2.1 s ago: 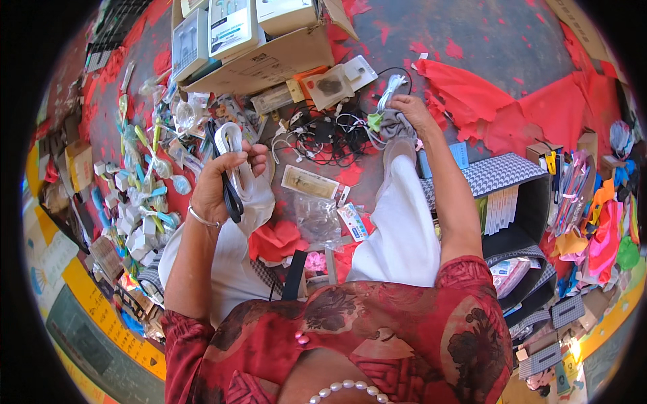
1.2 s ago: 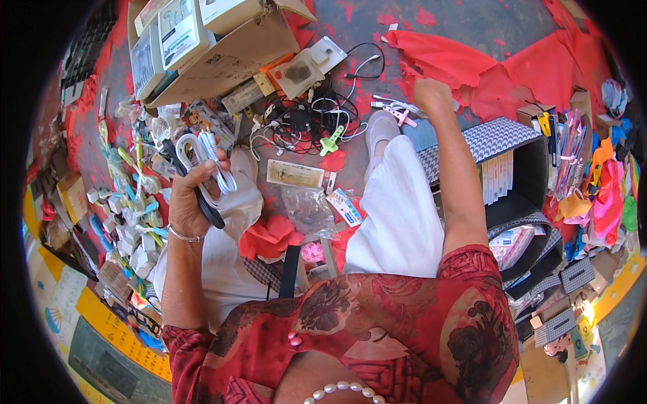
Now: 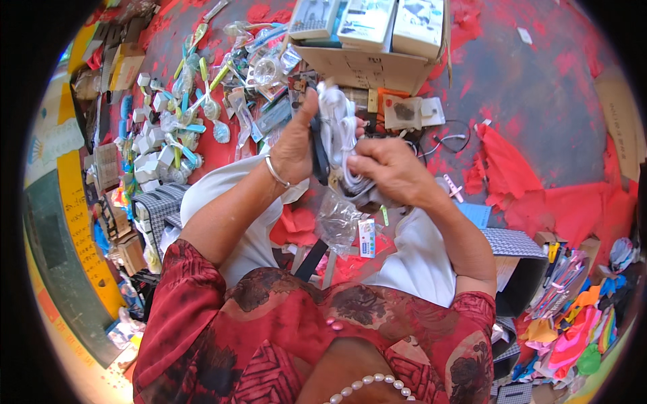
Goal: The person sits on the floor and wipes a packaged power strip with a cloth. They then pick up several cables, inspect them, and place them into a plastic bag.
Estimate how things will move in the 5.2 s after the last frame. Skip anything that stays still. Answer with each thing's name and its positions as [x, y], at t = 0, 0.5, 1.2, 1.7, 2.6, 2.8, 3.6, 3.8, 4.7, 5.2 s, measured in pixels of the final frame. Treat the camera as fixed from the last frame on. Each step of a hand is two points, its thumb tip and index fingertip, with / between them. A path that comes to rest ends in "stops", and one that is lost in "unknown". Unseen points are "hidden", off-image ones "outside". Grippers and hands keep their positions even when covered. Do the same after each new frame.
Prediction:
bundle of coiled white and black cables: [334, 136] [338, 125] [336, 257] [301, 244] [228, 213] [287, 241] [170, 254] [169, 278] [192, 258] [165, 246]
grey-brown cloth: [372, 192] [371, 225] [349, 286] [282, 310] [383, 314] [340, 292] [460, 212] [476, 202] [459, 197] [459, 198]
left hand: [313, 91]/[353, 107] [342, 112]/[358, 111] [342, 261]/[352, 252] [289, 247]/[303, 239] [218, 216]/[228, 217] [292, 261]/[308, 254] [151, 252]/[158, 242] [157, 274]/[159, 263] [183, 251]/[187, 249] [159, 240]/[162, 238]
right hand: [355, 158]/[364, 167] [379, 181]/[383, 181] [315, 265]/[329, 241] [254, 298]/[276, 295] [315, 276]/[327, 219] [281, 276]/[296, 226] [429, 146]/[406, 136] [483, 168]/[455, 158] [476, 179]/[453, 172] [473, 176]/[453, 172]

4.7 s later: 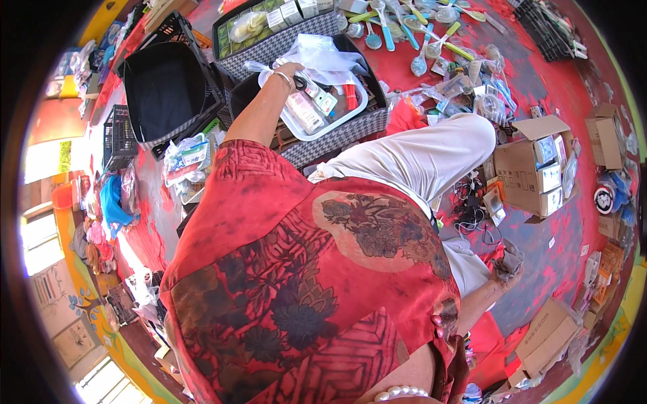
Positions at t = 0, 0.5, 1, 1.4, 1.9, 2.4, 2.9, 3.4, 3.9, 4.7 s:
bundle of coiled white and black cables: [295, 78] [301, 40] [300, 55] [268, 64] [320, 45] [244, 30] outside [531, 149] [538, 134] [542, 171]
grey-brown cloth: [508, 262] [507, 262] [507, 256] [509, 261] [507, 263] [508, 262] [514, 288] [543, 276] [564, 186] [578, 207]
translucent plastic bag: [326, 59] [333, 49] [326, 48] [321, 51] [337, 55] [304, 36] [456, 3] [531, 176] [551, 159] [543, 220]
left hand: [303, 65]/[301, 68] [308, 32]/[308, 34] [306, 41]/[310, 41] [278, 54]/[279, 53] [317, 58]/[319, 48] [257, 29]/[257, 23] outside [545, 146]/[542, 150] [549, 123]/[550, 130] [548, 179]/[551, 177]
right hand: [521, 262]/[517, 252] [521, 260]/[516, 252] [521, 256]/[516, 248] [524, 262]/[519, 252] [522, 265]/[518, 253] [523, 265]/[518, 246] [521, 296]/[525, 286] [544, 284]/[546, 276] [560, 185]/[566, 184] [548, 242]/[549, 236]

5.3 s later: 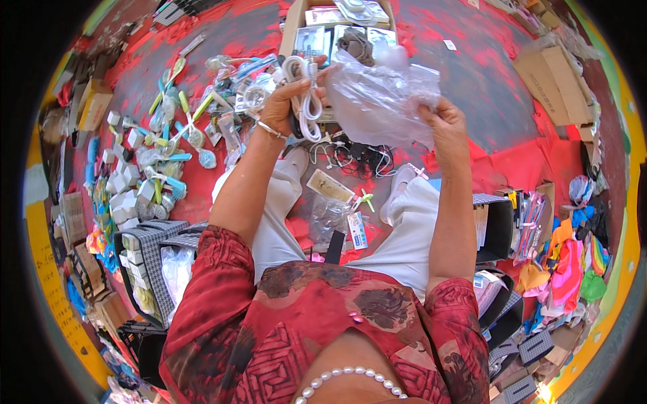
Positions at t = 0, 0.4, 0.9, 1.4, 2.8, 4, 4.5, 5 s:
bundle of coiled white and black cables: [302, 96] [293, 89] [291, 91] [272, 87] [286, 99] [282, 111] [291, 120] [298, 99]
translucent plastic bag: [382, 101] [358, 103] [356, 120] [372, 87] [374, 121] [356, 129] [353, 146] [383, 127]
left hand: [308, 82]/[321, 62] [293, 71]/[307, 60] [292, 75]/[304, 60] [271, 76]/[278, 58] [300, 103]/[318, 73] [276, 141]/[290, 113] [298, 157]/[315, 119] [304, 126]/[312, 94]
right hand: [418, 105]/[412, 96] [397, 111]/[391, 106] [390, 138]/[397, 140] [433, 112]/[425, 112] [395, 93]/[392, 89] [411, 113]/[418, 108] [367, 121]/[371, 116] [416, 106]/[416, 107]

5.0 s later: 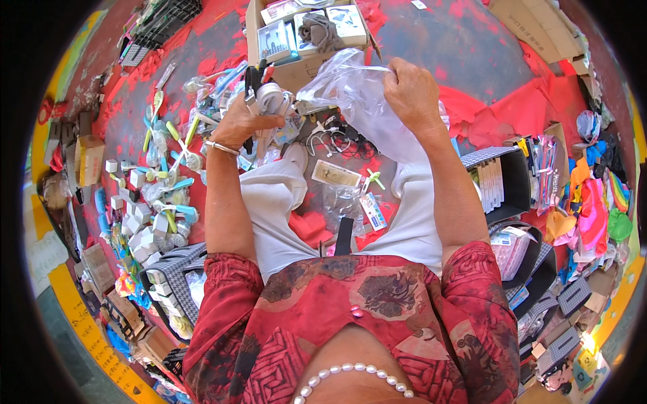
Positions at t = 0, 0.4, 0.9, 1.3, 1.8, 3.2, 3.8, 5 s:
bundle of coiled white and black cables: [269, 99] [342, 123] [303, 111] [206, 120] [319, 120] [323, 106] hidden [355, 127]
translucent plastic bag: [364, 103] [358, 98] [354, 90] [342, 83] [321, 95] [329, 108] [342, 110] [360, 117]
left hand: [282, 124]/[282, 90] [337, 151]/[351, 118] [313, 132]/[325, 100] [189, 121]/[217, 76] [326, 122]/[340, 103] [319, 96]/[327, 92] [322, 104]/[323, 98] [334, 128]/[327, 134]
right hand: [392, 72]/[393, 73] [370, 75]/[370, 81] [391, 63]/[391, 71] [393, 63]/[391, 70] [347, 77]/[344, 85] [353, 66]/[339, 67] [348, 70]/[334, 74] [389, 89]/[379, 82]

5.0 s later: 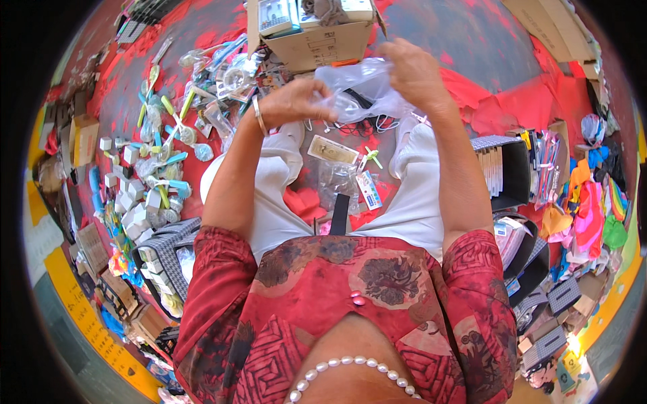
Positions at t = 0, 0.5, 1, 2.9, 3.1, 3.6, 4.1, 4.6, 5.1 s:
bundle of coiled white and black cables: [356, 101] [355, 137] [354, 161] hidden hidden hidden hidden hidden hidden
translucent plastic bag: [362, 91] [326, 157] [357, 161] [356, 143] [355, 143] [348, 147] [355, 132] [351, 123] [366, 123]
coiled black AV cable: hidden hidden hidden [370, 118] [367, 110] [368, 117] [414, 78] [424, 87] [429, 75]
left hand: [334, 101]/[326, 108] [307, 137]/[306, 142] [329, 166]/[330, 168] [327, 162]/[319, 162] [334, 163]/[320, 162] [333, 164]/[319, 162] [332, 138]/[321, 152] [331, 128]/[335, 131] [333, 119]/[336, 119]
right hand: [393, 65]/[384, 57] [338, 134]/[333, 130] [370, 145]/[375, 146] [376, 123]/[381, 122] [366, 118]/[380, 109] [366, 118]/[373, 117] [417, 87]/[419, 86] [429, 90]/[423, 87] [433, 76]/[424, 72]

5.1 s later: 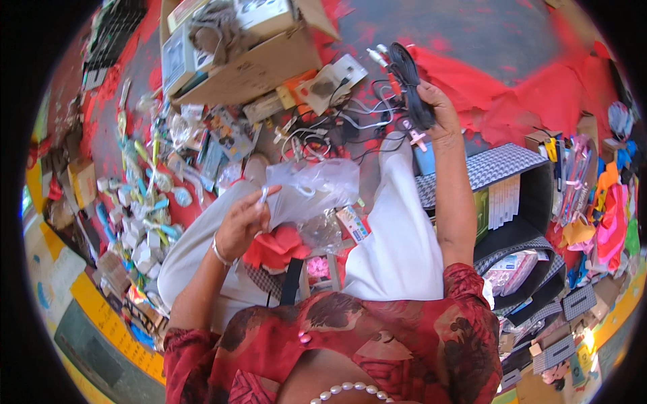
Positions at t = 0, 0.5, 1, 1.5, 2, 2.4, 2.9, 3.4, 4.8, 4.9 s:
translucent plastic bag: [313, 188] [285, 160] [290, 172] [294, 177] [300, 192] [306, 186] [297, 188] [298, 210] [307, 194] [306, 196]
coiled black AV cable: [410, 86] [325, 183] [315, 185] [310, 187] [301, 189] [321, 183] [314, 182] [293, 200] [310, 197] [311, 197]
small clear packet with dark item: [322, 89] [322, 89] [322, 89] [322, 89] [322, 89] [322, 89] [322, 89] [322, 89] [332, 100] [358, 67]
left hand: [262, 204]/[277, 187] [259, 196]/[274, 179] [271, 209]/[282, 188] [277, 214]/[289, 199] [258, 204]/[266, 206] [272, 216]/[278, 217] [267, 215]/[271, 210] [265, 233]/[260, 233] [275, 235]/[273, 221] [274, 233]/[271, 217]
right hand: [416, 86]/[403, 80] [328, 174]/[321, 179] [303, 177]/[300, 182] [296, 173]/[293, 184] [328, 185]/[347, 185] [351, 190]/[353, 185] [347, 182]/[339, 176] [345, 225]/[342, 224] [353, 99]/[348, 88] [376, 82]/[378, 79]

